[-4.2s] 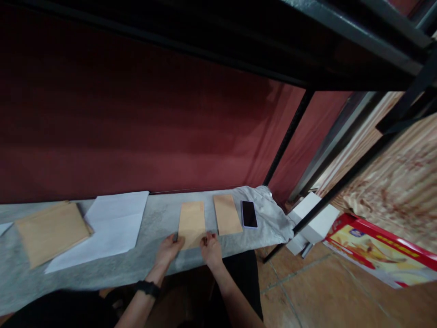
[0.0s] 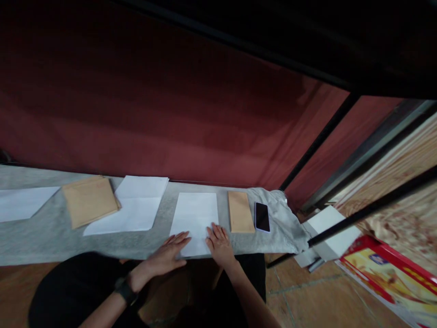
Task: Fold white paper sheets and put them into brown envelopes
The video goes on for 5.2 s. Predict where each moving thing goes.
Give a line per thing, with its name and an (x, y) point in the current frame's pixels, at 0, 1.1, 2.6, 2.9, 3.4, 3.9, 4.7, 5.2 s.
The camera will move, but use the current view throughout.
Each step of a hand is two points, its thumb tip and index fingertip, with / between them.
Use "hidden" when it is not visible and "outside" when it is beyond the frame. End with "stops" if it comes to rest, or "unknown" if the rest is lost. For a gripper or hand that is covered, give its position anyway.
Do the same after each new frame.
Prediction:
white paper sheet: (195, 222) (197, 224) (198, 230) (198, 232) (199, 220) stops
left hand: (183, 257)/(192, 241) (206, 205)/(203, 197) (174, 252)/(181, 248) (174, 238)/(175, 225) (176, 230)/(177, 223) (177, 230)/(176, 220) (198, 228)/(198, 217) (192, 228)/(190, 216)
right hand: (207, 241)/(207, 229) (204, 243)/(207, 228) (222, 245)/(215, 231) (219, 236)/(215, 236) (221, 233)/(219, 230) (219, 235)/(221, 223) (201, 231)/(205, 220) (202, 222)/(206, 213)

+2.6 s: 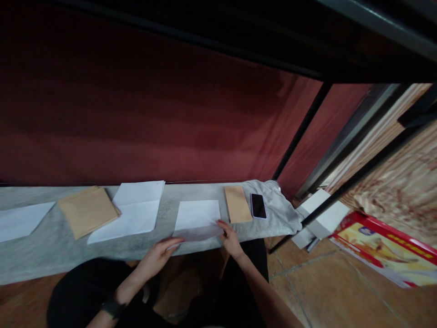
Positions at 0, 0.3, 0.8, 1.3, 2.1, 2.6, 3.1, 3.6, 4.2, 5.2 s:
left hand: (178, 246)/(184, 243) (176, 234)/(176, 223) (177, 228)/(177, 221) (178, 228)/(176, 219) (198, 223)/(198, 214) (193, 224)/(190, 213) (194, 224)/(190, 213) (196, 224)/(190, 213) (196, 228)/(196, 216) (200, 216)/(198, 207)
right hand: (223, 235)/(215, 224) (219, 228)/(215, 228) (221, 226)/(218, 223) (219, 227)/(220, 217) (202, 226)/(204, 215) (201, 217)/(205, 209) (205, 213)/(213, 204) (207, 220)/(212, 209) (210, 228)/(216, 217) (210, 229)/(215, 217)

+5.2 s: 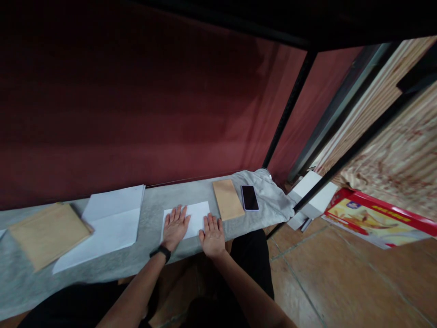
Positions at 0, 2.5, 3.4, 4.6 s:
left hand: (187, 218)/(185, 209) (169, 224)/(156, 209) (180, 230)/(177, 219) (180, 226)/(178, 215)

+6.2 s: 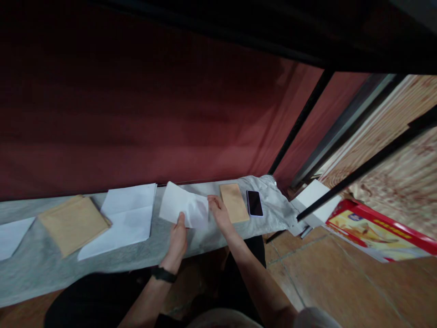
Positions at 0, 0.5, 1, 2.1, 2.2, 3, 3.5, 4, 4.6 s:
white paper sheet: (185, 208) (192, 220) (193, 223) stops
left hand: (184, 214)/(188, 210) (190, 232)/(191, 232) unknown
right hand: (210, 203)/(207, 200) (211, 221)/(209, 219) (215, 224)/(215, 216) (201, 232)/(202, 221) (200, 232)/(202, 221) (196, 219)/(197, 210) (204, 221)/(210, 209) (201, 242)/(203, 228) (207, 242)/(211, 227)

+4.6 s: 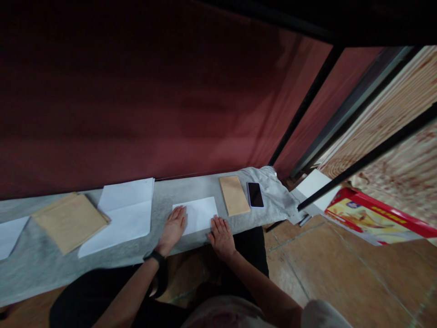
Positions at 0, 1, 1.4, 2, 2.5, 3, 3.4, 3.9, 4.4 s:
white paper sheet: (196, 215) (186, 211) (192, 220) (194, 218) stops
left hand: (184, 218)/(185, 209) (174, 214)/(172, 219) unknown
right hand: (208, 235)/(212, 220) (213, 229)/(213, 213) (213, 228)/(208, 214) (210, 236)/(204, 222) (210, 236)/(204, 223) (209, 235)/(205, 222) (211, 231)/(204, 223) (212, 226)/(205, 222) (214, 233)/(205, 227)

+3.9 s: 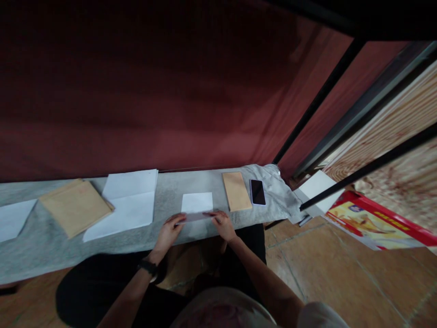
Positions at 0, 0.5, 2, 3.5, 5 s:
left hand: (183, 224)/(187, 219) (184, 230)/(191, 222) (196, 217)/(195, 206) (197, 217)/(199, 205) (190, 207)/(183, 198)
right hand: (213, 220)/(206, 215) (215, 227)/(206, 221) (218, 219)/(217, 218) (197, 207)/(197, 199) (200, 206)/(204, 196)

